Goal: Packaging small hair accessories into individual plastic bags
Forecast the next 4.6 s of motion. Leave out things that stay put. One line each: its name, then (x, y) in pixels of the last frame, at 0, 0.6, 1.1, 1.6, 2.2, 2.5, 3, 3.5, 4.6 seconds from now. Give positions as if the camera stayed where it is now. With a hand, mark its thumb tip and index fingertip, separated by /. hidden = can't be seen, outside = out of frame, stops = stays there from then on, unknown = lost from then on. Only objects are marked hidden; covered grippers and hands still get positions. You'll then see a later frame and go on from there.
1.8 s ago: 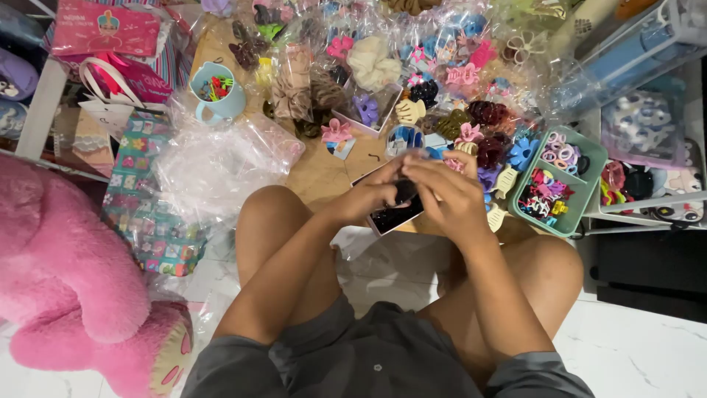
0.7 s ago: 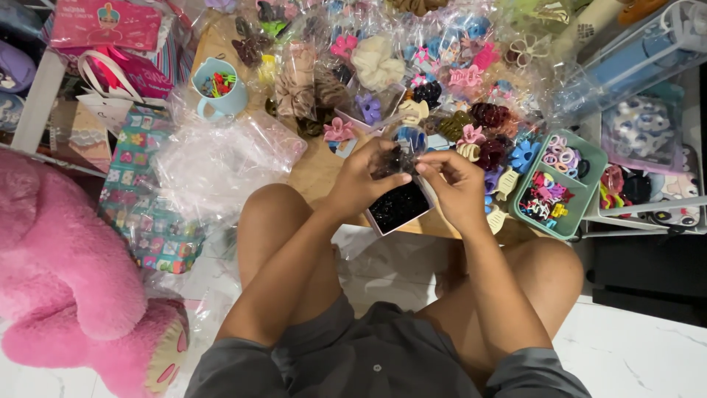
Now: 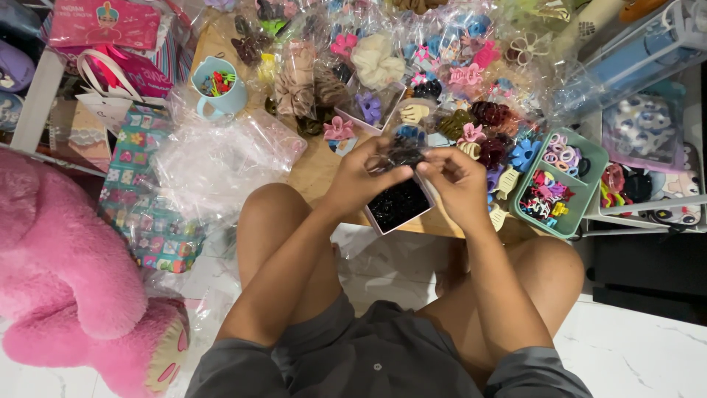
small clear bag of black hair elastics: (401, 154) (406, 163) (413, 165) (404, 169) (380, 142) (378, 156) (387, 159) (397, 168) (398, 170)
left hand: (411, 171)/(398, 143) (404, 162)/(405, 151) (390, 145)/(390, 130) (419, 185)/(413, 155) (393, 147)/(382, 135) (398, 171)/(384, 135) (379, 178)/(378, 149) (393, 184)/(397, 154) (399, 183)/(399, 161)
right hand: (420, 165)/(426, 151) (408, 177)/(418, 149) (435, 152)/(431, 146) (425, 161)/(423, 152) (398, 215)/(400, 193) (401, 201)/(398, 197) (428, 171)/(431, 160) (407, 164)/(407, 155) (395, 183)/(412, 164)

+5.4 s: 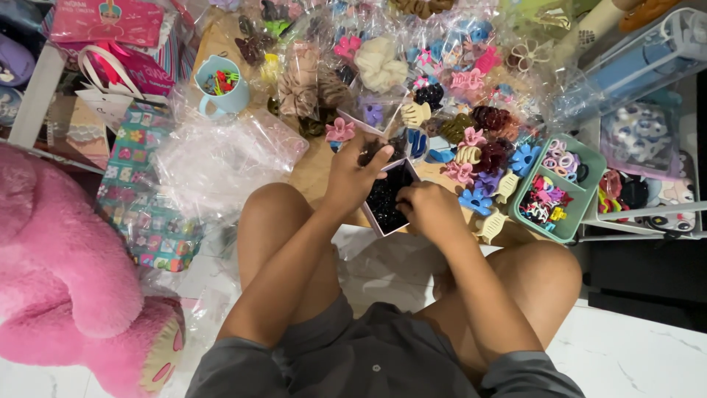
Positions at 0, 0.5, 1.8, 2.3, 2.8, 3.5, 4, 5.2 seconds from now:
small clear bag of black hair elastics: (373, 148) (393, 162) (390, 163) (378, 151) (380, 152) (384, 155) (386, 160) (402, 169)
left hand: (388, 148)/(383, 141) (399, 176)/(394, 142) (402, 175)/(402, 152) (397, 161)/(384, 134) (399, 163)/(385, 137) (397, 165)/(384, 137) (393, 169)/(386, 144) (408, 183)/(407, 159)
right hand: (400, 209)/(400, 202) (428, 169)/(432, 160) (442, 159)/(452, 149) (400, 208)/(399, 186) (402, 216)/(410, 198) (408, 193)/(404, 175) (422, 180)/(421, 167) (429, 164)/(419, 157)

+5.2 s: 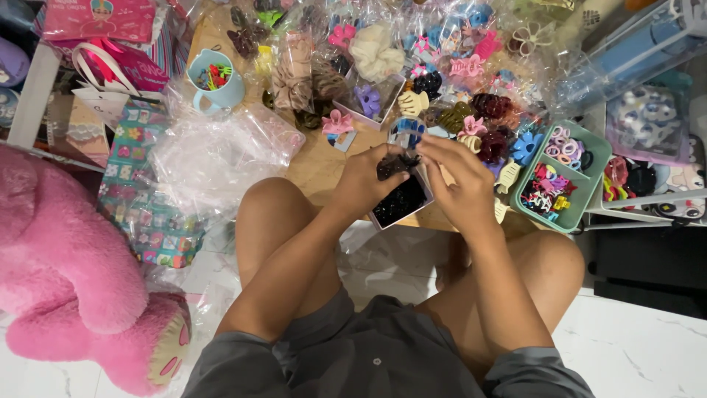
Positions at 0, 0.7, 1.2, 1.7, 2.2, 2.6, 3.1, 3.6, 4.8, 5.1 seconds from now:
small clear bag of black hair elastics: (398, 161) (408, 161) (409, 160) (410, 158) (411, 156) (405, 157) (406, 155) (404, 155) (417, 163) (413, 160)
left hand: (405, 176)/(404, 151) (400, 152)/(402, 141) (394, 146)/(396, 140) (388, 143)/(391, 139) (391, 144)/(394, 139) (405, 161)/(399, 135) (408, 166)/(403, 152) (413, 174)/(404, 145) (402, 151)/(401, 144) (398, 148)/(397, 142)
right hand: (425, 156)/(413, 149) (420, 154)/(425, 148) (425, 152)/(430, 147) (430, 148)/(432, 142) (431, 148)/(437, 141) (420, 159)/(427, 140) (419, 165)/(433, 149) (422, 159)/(428, 150) (444, 140)/(441, 132) (435, 147)/(444, 137)

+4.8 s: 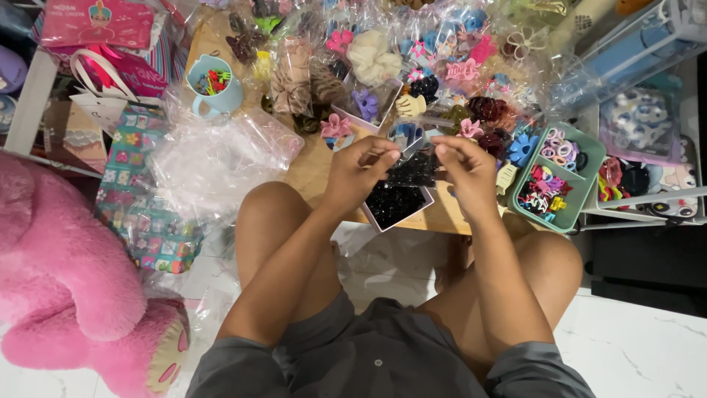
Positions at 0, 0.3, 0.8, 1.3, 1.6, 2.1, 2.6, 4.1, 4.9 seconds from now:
small clear bag of black hair elastics: (414, 165) (410, 162) (407, 163) (413, 169) (408, 163) (407, 163) (407, 164) (402, 160) outside
left hand: (399, 154)/(398, 146) (395, 150)/(394, 144) (388, 148)/(388, 143) (393, 148)/(391, 131) (402, 172)/(402, 152) (404, 175)/(404, 155) (402, 175)/(402, 159) (380, 160)/(401, 156) (388, 163)/(380, 125)
right hand: (441, 142)/(437, 134) (432, 149)/(440, 139) (430, 151)/(433, 139) (440, 158)/(433, 160) (444, 158)/(436, 137) (414, 171)/(420, 148) (414, 171)/(418, 151) (424, 161)/(411, 164) outside

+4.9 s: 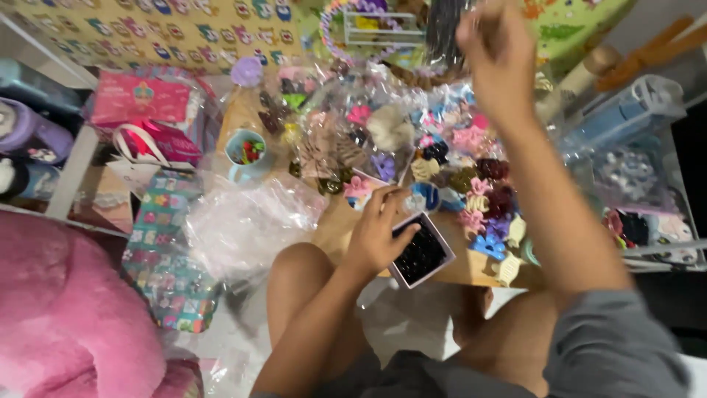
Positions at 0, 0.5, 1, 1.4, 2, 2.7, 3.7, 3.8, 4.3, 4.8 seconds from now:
small empty clear plastic bag: hidden hidden hidden hidden hidden (324, 198) hidden hidden (363, 330) (364, 306)
left hand: (417, 224)/(408, 192) (408, 221)/(398, 192) (387, 212)/(370, 197) (300, 196)/(286, 194) (313, 223)/(291, 211) (337, 213)/(334, 196) (375, 230)/(372, 199) (373, 225)/(369, 196) (374, 213)/(372, 186) (355, 191)/(355, 175)

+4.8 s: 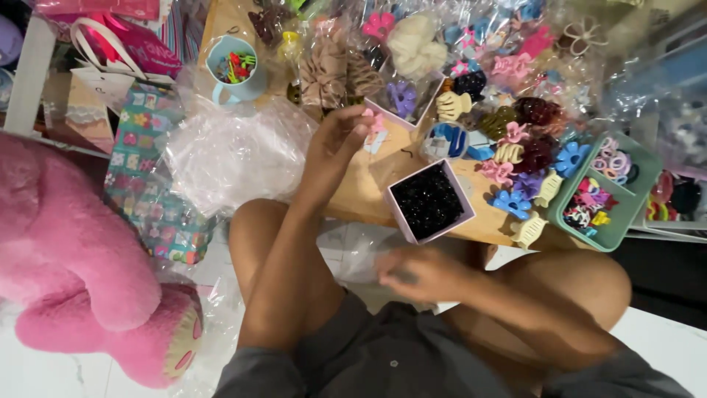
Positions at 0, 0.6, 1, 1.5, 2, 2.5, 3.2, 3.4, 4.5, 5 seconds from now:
small empty clear plastic bag: (362, 261) (430, 191) (430, 190) (443, 207) (447, 207) (444, 203) (441, 183) (438, 183) (433, 179) (433, 177)
left hand: (364, 129)/(365, 107) (437, 177)/(442, 166) (437, 184)/(433, 163) (444, 196)/(440, 188) (449, 211)/(445, 204) (457, 225)/(456, 208) (439, 171)/(445, 172) (429, 165)/(439, 170) (418, 155)/(429, 161) (425, 162)/(429, 164)
right hand: (383, 277)/(380, 270) (432, 195)/(471, 140) (434, 193)/(454, 153) (458, 178)/(453, 173) (458, 178)/(454, 177) (453, 179)/(440, 178) (460, 177)/(449, 169) (459, 179)/(447, 172) (448, 187)/(451, 175) (449, 186)/(448, 174)

